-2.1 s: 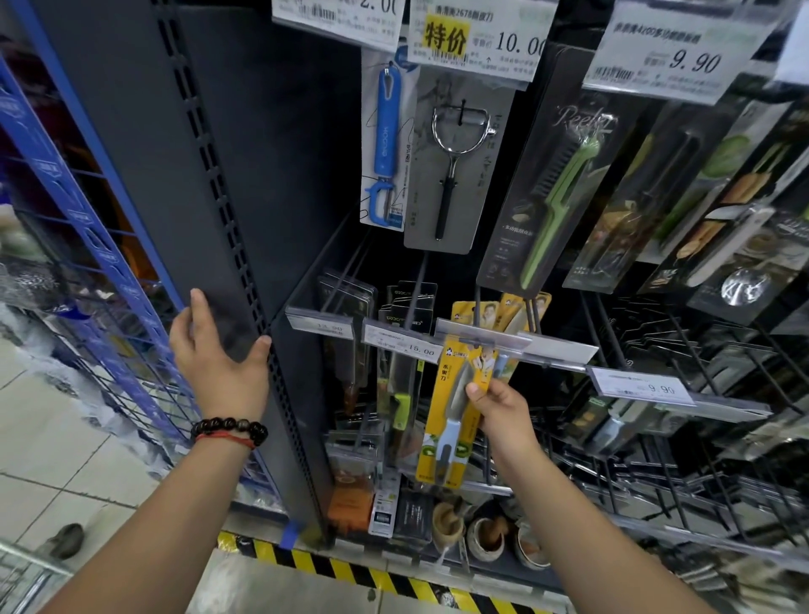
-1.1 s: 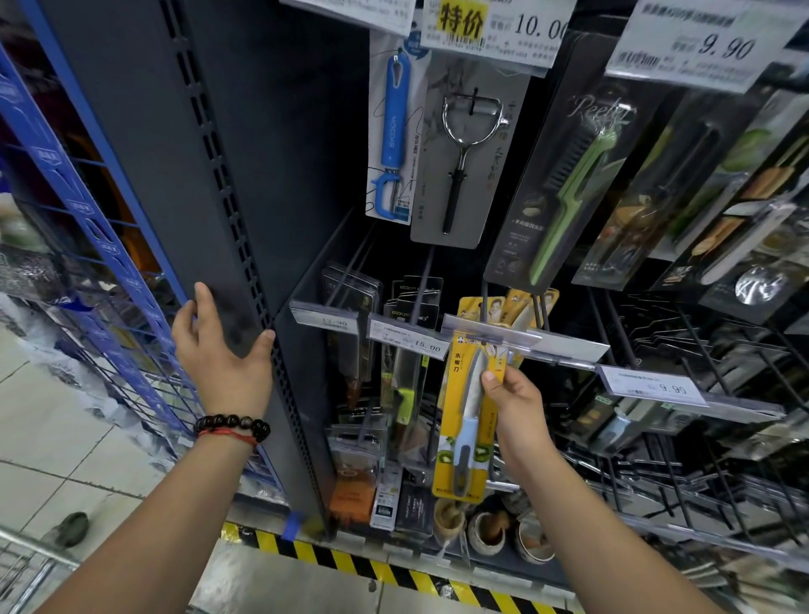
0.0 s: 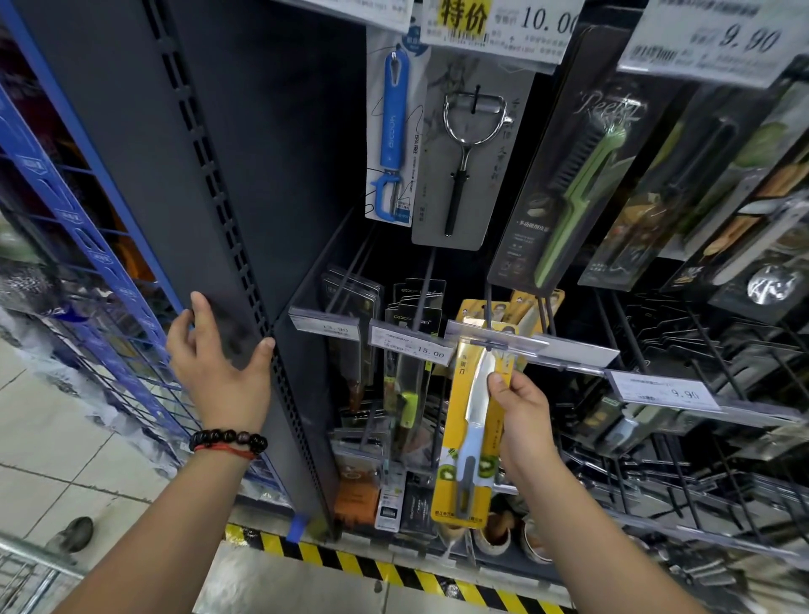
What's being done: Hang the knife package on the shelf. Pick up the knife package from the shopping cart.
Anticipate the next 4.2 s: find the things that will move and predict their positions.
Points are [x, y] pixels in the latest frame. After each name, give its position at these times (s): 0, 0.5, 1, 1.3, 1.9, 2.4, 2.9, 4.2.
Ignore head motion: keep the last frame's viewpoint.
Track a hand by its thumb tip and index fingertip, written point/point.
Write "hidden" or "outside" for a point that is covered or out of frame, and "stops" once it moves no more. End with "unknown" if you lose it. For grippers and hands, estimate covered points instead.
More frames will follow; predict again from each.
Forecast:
yellow knife package: [473, 433] [474, 425] [467, 381] [472, 366] [466, 372] stops
left hand: [267, 336]/[191, 287] [266, 336]/[194, 289] [265, 337]/[192, 288] [267, 340]/[193, 291] [394, 438]/[389, 401] outside outside outside
right hand: [489, 373]/[480, 385] [488, 384]/[475, 383] [482, 357]/[476, 356] [490, 348]/[491, 348] [503, 425]/[496, 422] outside outside outside

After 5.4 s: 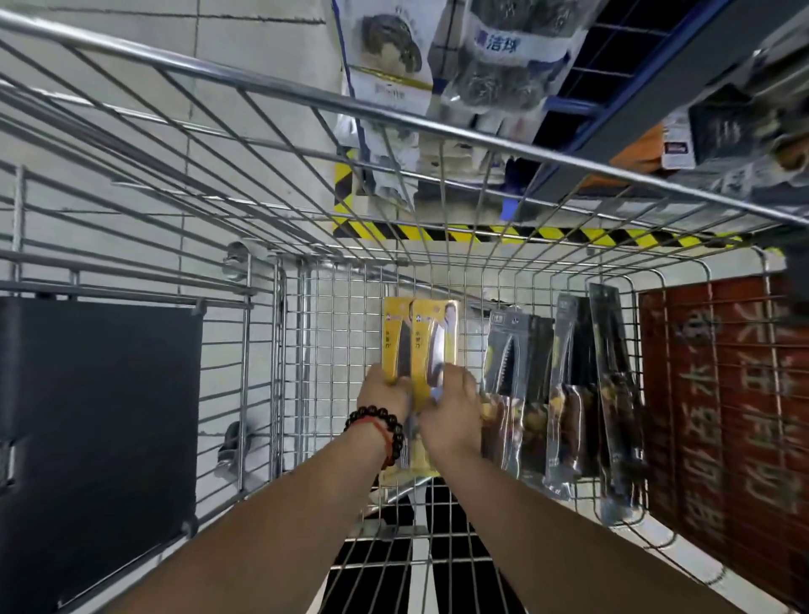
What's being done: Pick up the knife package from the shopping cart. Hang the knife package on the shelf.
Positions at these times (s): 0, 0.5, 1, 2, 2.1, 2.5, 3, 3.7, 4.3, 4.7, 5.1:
yellow knife package: [434, 377] [449, 392] [597, 427] hidden hidden hidden hidden hidden hidden hidden hidden
yellow knife package: [397, 377] [394, 397] [426, 425] hidden hidden hidden hidden hidden hidden hidden hidden
left hand: [406, 379]/[403, 377] [391, 380]/[388, 376] [455, 387]/[420, 371] unknown
right hand: [430, 396]/[440, 364] [453, 390]/[472, 360] [564, 412]/[586, 448] unknown

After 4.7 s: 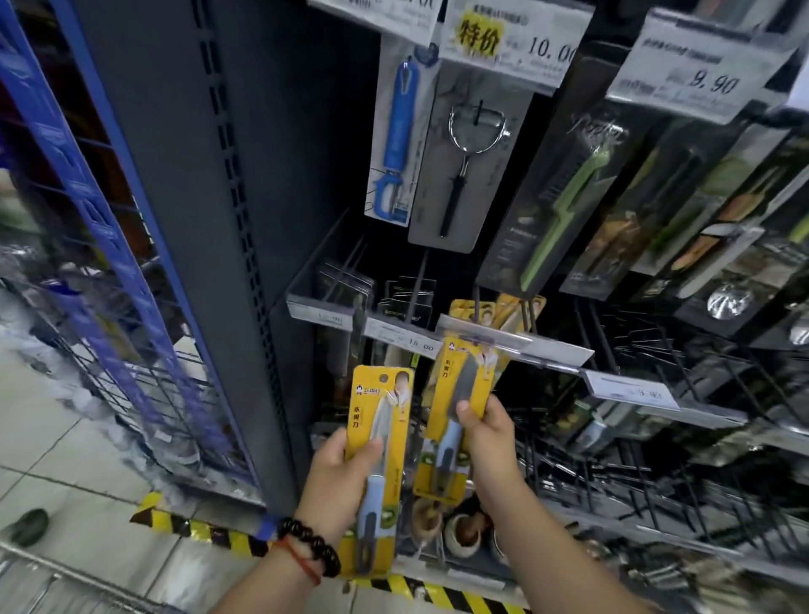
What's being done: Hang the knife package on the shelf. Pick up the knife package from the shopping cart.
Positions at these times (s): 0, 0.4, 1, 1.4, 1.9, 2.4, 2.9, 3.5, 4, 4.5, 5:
yellow knife package: [454, 418] [456, 413] [456, 391] [461, 348] [461, 348] hidden hidden hidden hidden hidden hidden
yellow knife package: [375, 471] [380, 470] [384, 474] [410, 473] [441, 448] [447, 399] [445, 398] [457, 411] [455, 382] [451, 373] [451, 373]
left hand: [380, 437]/[388, 439] [384, 438]/[390, 446] [386, 445]/[395, 447] [414, 449]/[421, 443] [381, 405]/[366, 378] [280, 327]/[248, 254] [276, 327]/[220, 253] [274, 326]/[224, 253] [269, 328]/[229, 256] [365, 454]/[360, 407] outside/[308, 591]
right hand: [460, 405]/[454, 399] [461, 402]/[456, 405] [462, 371]/[467, 368] [459, 416]/[448, 423] [461, 411]/[453, 405] [468, 369]/[458, 364] [464, 365]/[454, 361] [472, 372]/[463, 370] [475, 357]/[468, 354] [451, 441]/[449, 442] [363, 566]/[355, 564]

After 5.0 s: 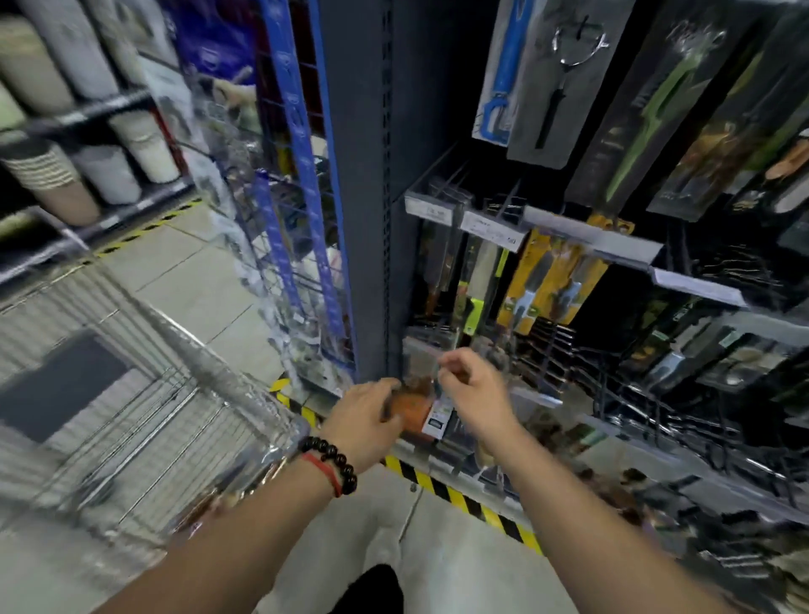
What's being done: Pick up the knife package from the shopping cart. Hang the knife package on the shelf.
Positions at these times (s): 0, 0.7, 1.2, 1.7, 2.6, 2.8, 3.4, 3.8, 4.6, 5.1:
gray serrated knife package: hidden hidden hidden hidden [241, 503] [240, 503] [244, 515] [219, 494] [197, 506] outside
gray serrated knife package: hidden hidden hidden hidden [228, 497] [227, 496] [228, 504] [200, 463] [153, 444] outside
left hand: [400, 408]/[401, 382] [26, 569]/[43, 522] [46, 517]/[75, 478] [127, 459]/[148, 442] [232, 495]/[232, 500] [230, 499]/[229, 502] [232, 502]/[240, 487] [194, 461]/[195, 458] [170, 425]/[180, 428] outside/[268, 604]
right hand: [441, 370]/[436, 365] [139, 517]/[132, 512] [144, 488]/[140, 480] [181, 470]/[183, 458] [220, 520]/[242, 519] [219, 513]/[260, 514] [221, 523]/[258, 523] [188, 502]/[228, 501] [187, 507]/[195, 512] outside

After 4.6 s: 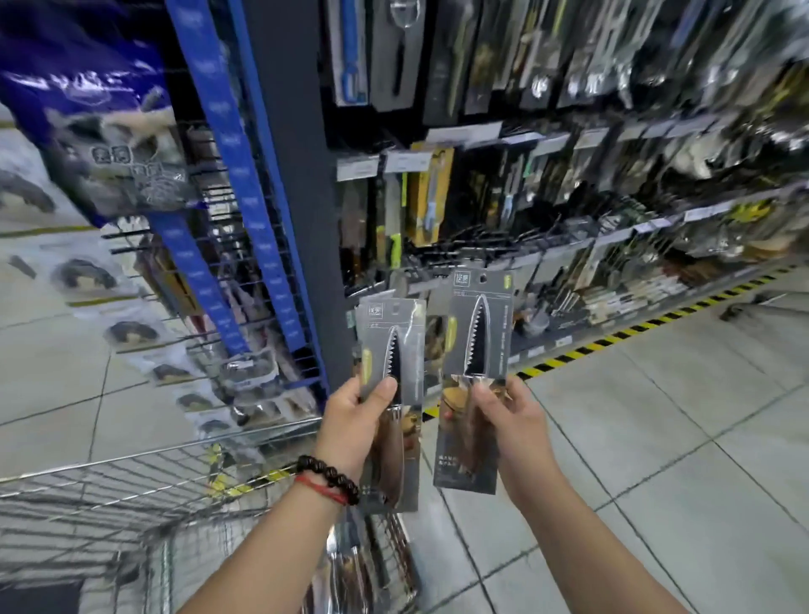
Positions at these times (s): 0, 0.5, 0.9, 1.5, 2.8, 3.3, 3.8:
gray serrated knife package: [473, 380] [764, 349] [741, 311] [612, 208] [522, 178] [512, 181] [516, 182]
gray serrated knife package: [389, 405] [606, 372] [612, 326] [548, 235] [516, 212] [507, 224] [506, 225]
left hand: [395, 377]/[395, 381] [630, 331]/[580, 322] [616, 294]/[614, 293] [548, 217]/[546, 211] [518, 189]/[493, 197] [503, 210]/[487, 206] [500, 216]/[492, 206]
right hand: [470, 384]/[472, 388] [711, 341]/[703, 336] [696, 303]/[685, 299] [598, 210]/[592, 216] [507, 186]/[502, 184] [501, 186]/[494, 185] [504, 193]/[499, 187]

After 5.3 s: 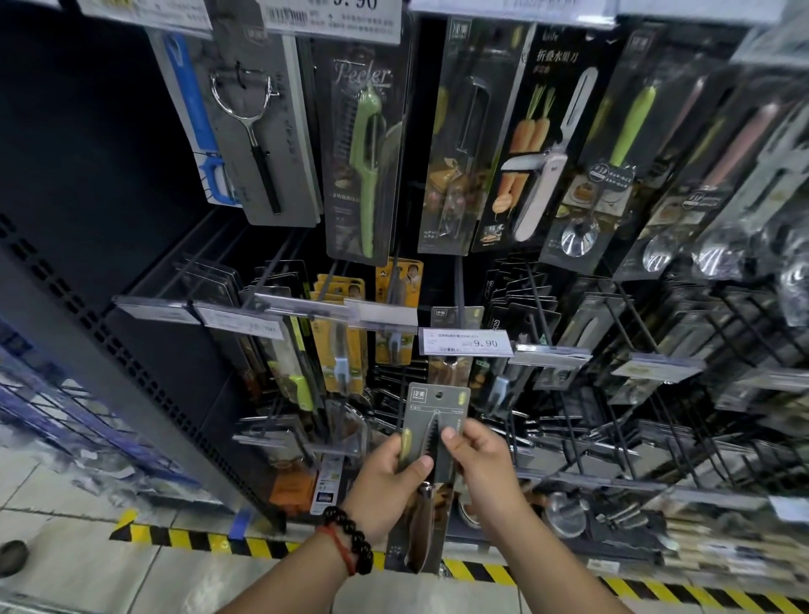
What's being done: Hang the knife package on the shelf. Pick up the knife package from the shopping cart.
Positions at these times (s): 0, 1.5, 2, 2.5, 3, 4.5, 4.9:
gray serrated knife package: [427, 476] [445, 397] [449, 373] [444, 360] [444, 360] hidden hidden
left hand: [429, 455]/[434, 434] [384, 334]/[370, 289] [385, 334]/[370, 289] [387, 373]/[374, 327] [249, 502]/[241, 467] outside outside
right hand: [435, 421]/[430, 425] [463, 362]/[468, 380] [463, 346]/[456, 343] [466, 399]/[459, 395] [297, 442]/[289, 450] outside outside

